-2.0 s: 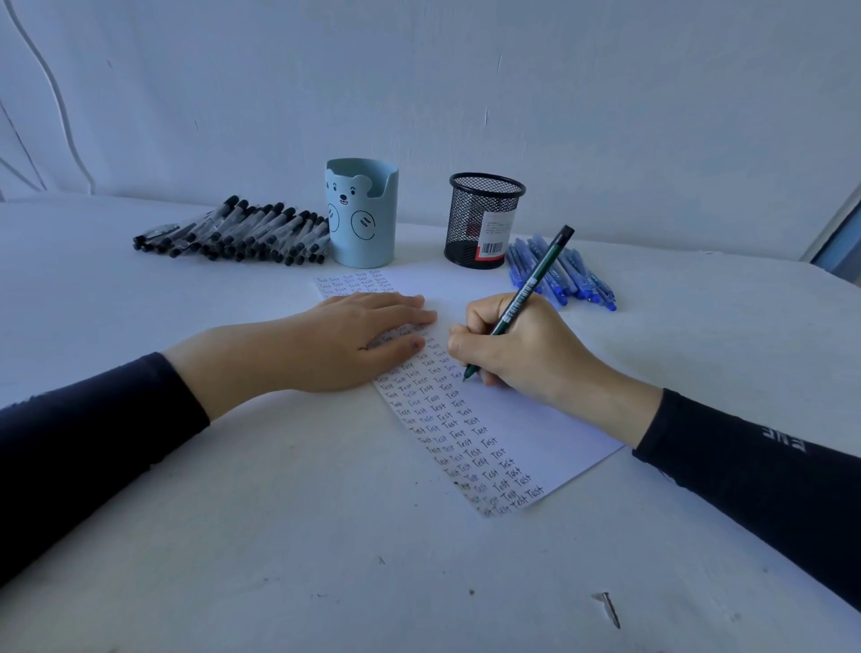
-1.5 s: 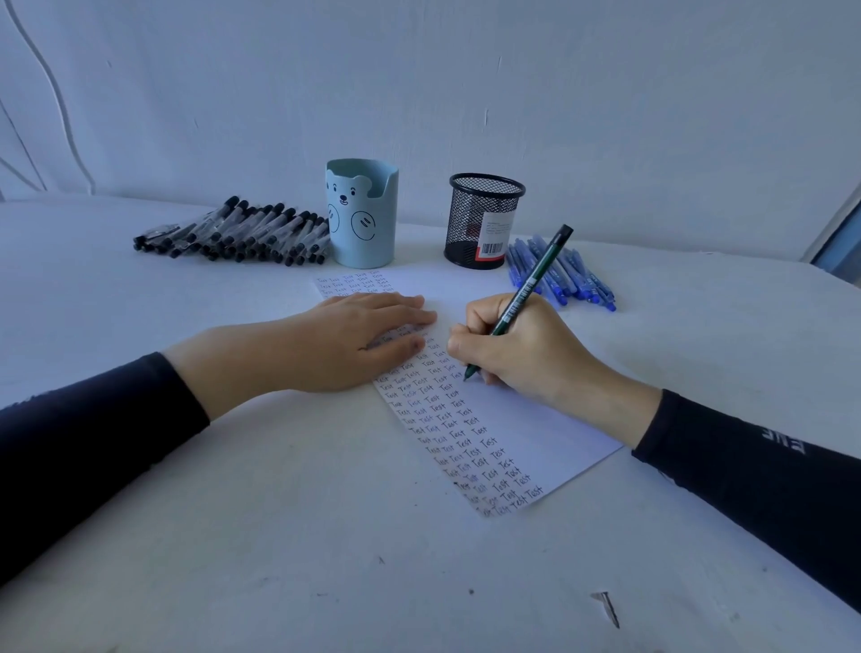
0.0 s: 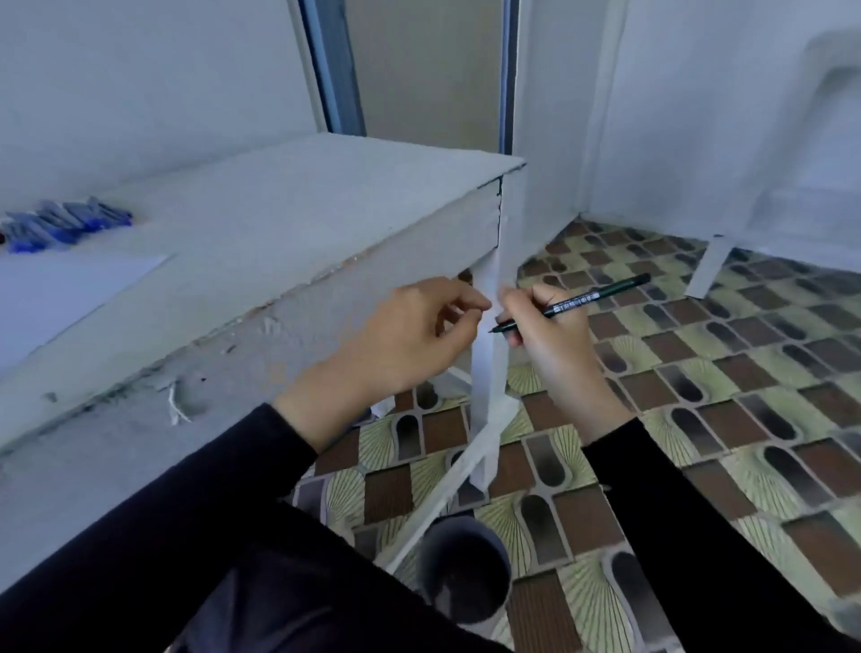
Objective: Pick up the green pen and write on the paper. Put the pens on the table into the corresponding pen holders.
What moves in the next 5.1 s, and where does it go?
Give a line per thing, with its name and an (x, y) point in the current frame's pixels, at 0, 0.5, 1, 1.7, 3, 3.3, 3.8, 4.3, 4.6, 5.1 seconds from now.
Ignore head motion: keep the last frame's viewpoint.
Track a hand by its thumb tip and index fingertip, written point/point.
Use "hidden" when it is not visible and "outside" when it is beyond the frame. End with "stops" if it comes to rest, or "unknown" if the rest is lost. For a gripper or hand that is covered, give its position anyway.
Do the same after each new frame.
green pen: (570, 303) (540, 461) (488, 559) (489, 575) hidden hidden hidden hidden hidden hidden
sheet of paper with writing: (54, 294) (54, 294) (54, 294) (54, 294) (54, 294) (54, 294) (54, 294) (31, 364) outside outside
left hand: (471, 313)/(485, 306) (482, 411)/(489, 414) (473, 475)/(479, 481) (474, 490)/(481, 496) (404, 314)/(430, 314) (44, 200)/(96, 193) outside outside outside outside
right hand: (503, 290)/(512, 329) (494, 438)/(509, 459) (473, 548)/(473, 539) (478, 588)/(478, 588) (440, 346)/(419, 350) (165, 212)/(139, 229) outside outside outside outside

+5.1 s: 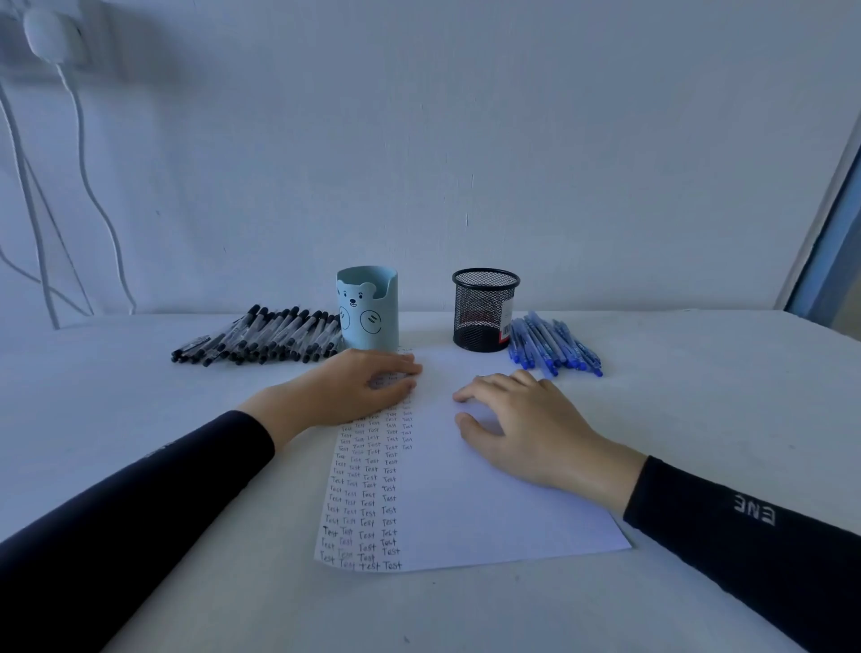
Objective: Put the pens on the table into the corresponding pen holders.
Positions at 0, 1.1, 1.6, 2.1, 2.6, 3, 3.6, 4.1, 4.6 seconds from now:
light blue bear pen holder: (367, 310) (371, 310) (446, 340) stops
blue pen: hidden hidden hidden (561, 330) (431, 300) stops
pair of blue pens: hidden hidden hidden hidden hidden hidden (549, 319) (543, 315) (583, 267)
left hand: (412, 385)/(423, 367) (394, 324)/(345, 280) (465, 363)/(426, 311) (463, 361)/(427, 309) (462, 360)/(428, 309) stops
right hand: (458, 411)/(451, 391) (577, 340)/(569, 344) (568, 325)/(573, 342) (547, 315)/(584, 330) (509, 266)/(504, 275) (568, 324)/(591, 333) (523, 320)/(541, 317) (546, 337)/(565, 330) (572, 258)/(565, 265)

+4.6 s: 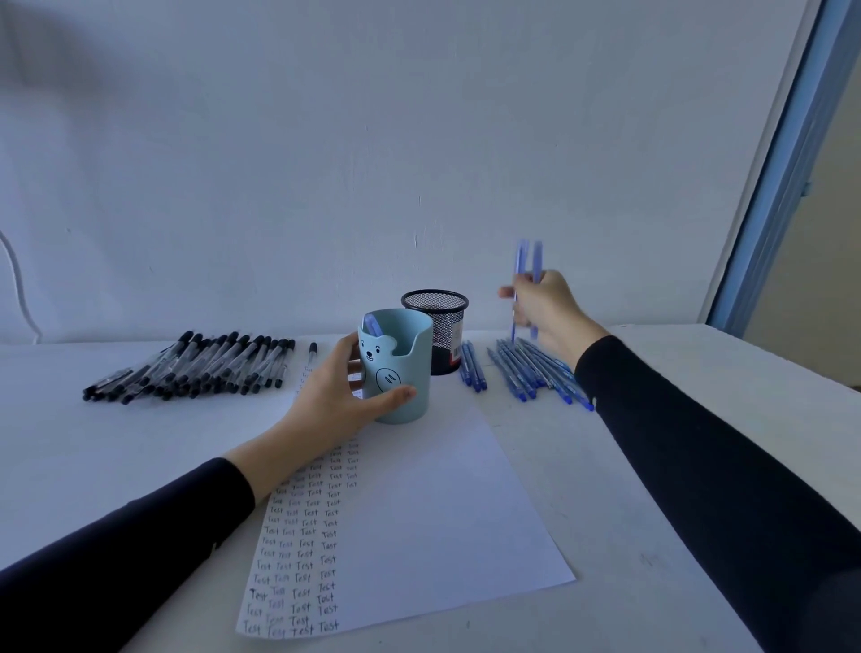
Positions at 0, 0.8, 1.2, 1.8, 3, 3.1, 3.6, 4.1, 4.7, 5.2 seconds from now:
pair of blue pens: (527, 288) (395, 316) (409, 321) stops
clear pen with silver cap: hidden hidden hidden hidden (511, 268) (495, 225) (415, 314) stops
small bunch of blue pens: hidden hidden hidden hidden (555, 387) (555, 387) (555, 387) (534, 397) (523, 414) (522, 210)
left hand: (412, 386)/(380, 336) (410, 392)/(391, 345) (402, 398)/(395, 355) stops
right hand: (516, 279)/(510, 287) (418, 279)/(413, 273) (545, 360)/(553, 358) (555, 361)/(499, 357) (519, 221)/(520, 234) (518, 166)/(507, 185) (593, 354)/(523, 357) (531, 404)/(513, 387) (511, 425)/(518, 405) (504, 201)/(494, 196)

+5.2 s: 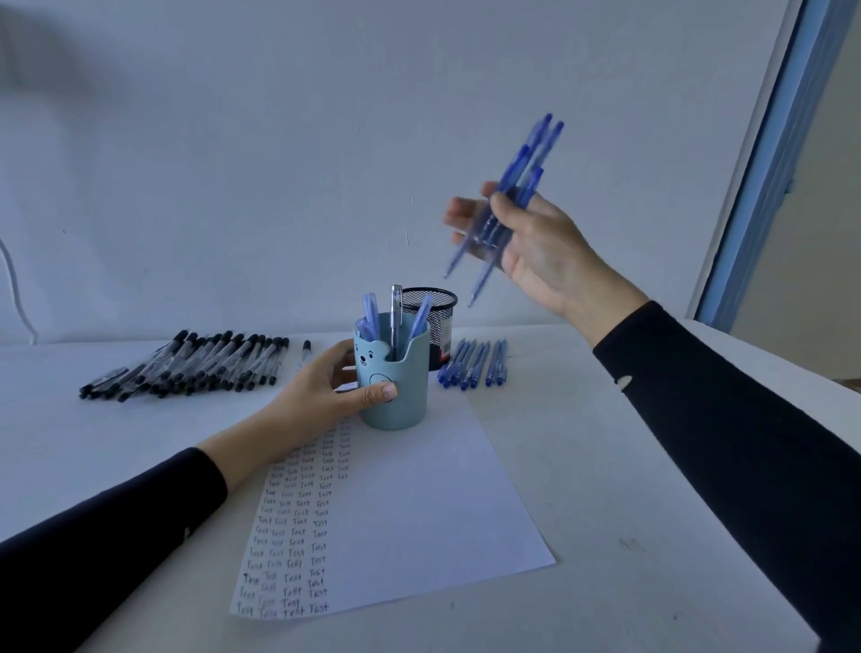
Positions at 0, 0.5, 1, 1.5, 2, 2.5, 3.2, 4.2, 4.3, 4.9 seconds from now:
light blue bear pen holder: (391, 374) (391, 375) (392, 375) (392, 375) (392, 374) (392, 375) (392, 375) (427, 334) stops
black mesh pen holder: (430, 327) (430, 327) (430, 327) (430, 327) (430, 327) (430, 327) (430, 327) (506, 282) (515, 280) (264, 344)
small bunch of blue pens: (504, 210) (380, 329) (380, 329) (380, 329) (380, 329) (380, 329) (380, 329) (418, 291) stops
large bunch of blue pens: (474, 364) (474, 364) (474, 364) (480, 377) (513, 377) (492, 209) (400, 321) (435, 286) stops
left hand: (391, 389)/(390, 348) (393, 387)/(388, 348) (394, 389)/(387, 348) (393, 390)/(389, 350) (394, 389)/(389, 349) (398, 388)/(387, 349) (393, 387)/(388, 344) (434, 339)/(417, 316) (434, 342)/(418, 318) (250, 399)/(256, 352)
right hand: (489, 201)/(478, 197) (387, 306)/(390, 274) (504, 373)/(447, 355) (503, 393)/(471, 376) (490, 386)/(503, 375) (473, 191)/(465, 191) (400, 269)/(399, 230) (510, 276)/(526, 263) (519, 272)/(544, 252) (280, 345)/(299, 268)

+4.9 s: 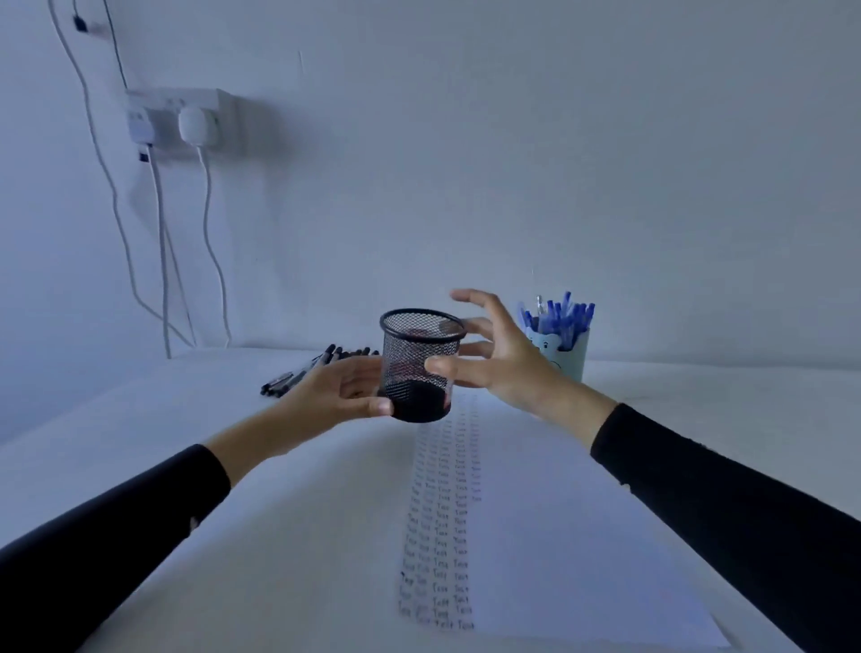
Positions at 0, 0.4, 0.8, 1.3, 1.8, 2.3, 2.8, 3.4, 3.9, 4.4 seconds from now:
black mesh pen holder: (418, 365) (428, 400) (434, 403) (432, 403) (432, 403) (432, 403) (432, 403) (432, 403) (434, 404) (510, 421)
bunch of black pens: (296, 377) (296, 377) (296, 377) (295, 374) (276, 357) (367, 326) (406, 355) (414, 362) (414, 362) (496, 368)
left hand: (397, 412)/(396, 369) (323, 392)/(319, 369) (313, 349)/(279, 373) (318, 383)/(312, 380) (298, 368)/(280, 376) (366, 345)/(348, 345) (414, 297)/(392, 345) (357, 370)/(321, 371) (332, 371)/(320, 368) (336, 336)/(319, 350)
right hand: (427, 366)/(445, 297) (443, 407)/(447, 329) (484, 410)/(460, 379) (486, 407)/(463, 384) (487, 408)/(464, 390) (486, 408)/(463, 391) (486, 408)/(465, 391) (487, 409)/(463, 393) (434, 430)/(440, 372) (518, 446)/(507, 379)

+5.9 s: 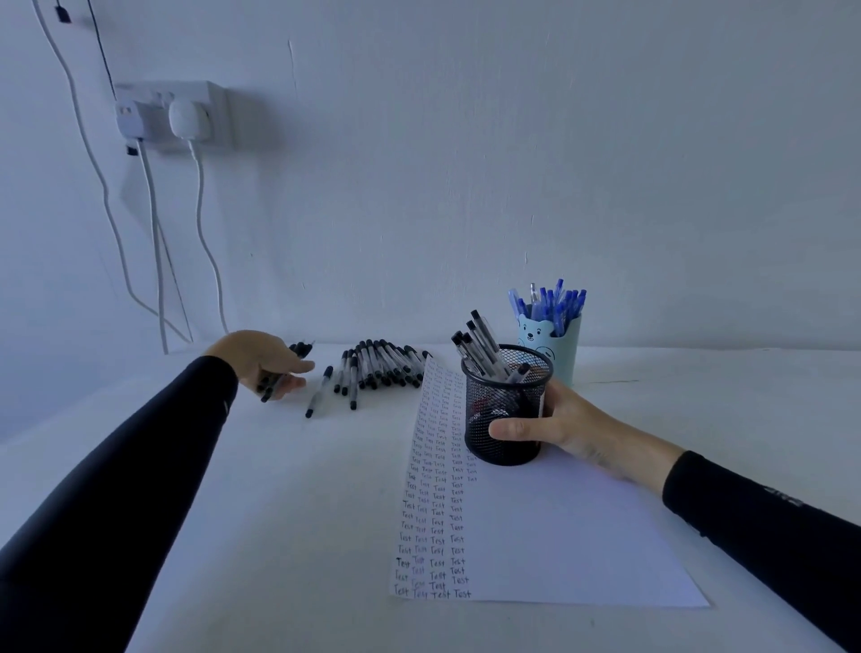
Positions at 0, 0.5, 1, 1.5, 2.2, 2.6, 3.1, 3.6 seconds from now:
bunch of black pens: (284, 370) (304, 377) (425, 291) (475, 344) (501, 347) (527, 340) (520, 353) (514, 350)
left hand: (307, 371)/(295, 382) (324, 374)/(304, 383) (432, 299)/(438, 319) (494, 318)/(473, 332) (499, 345)/(475, 277) (586, 343)/(583, 289) (543, 301)/(567, 310) (393, 341)/(361, 350)

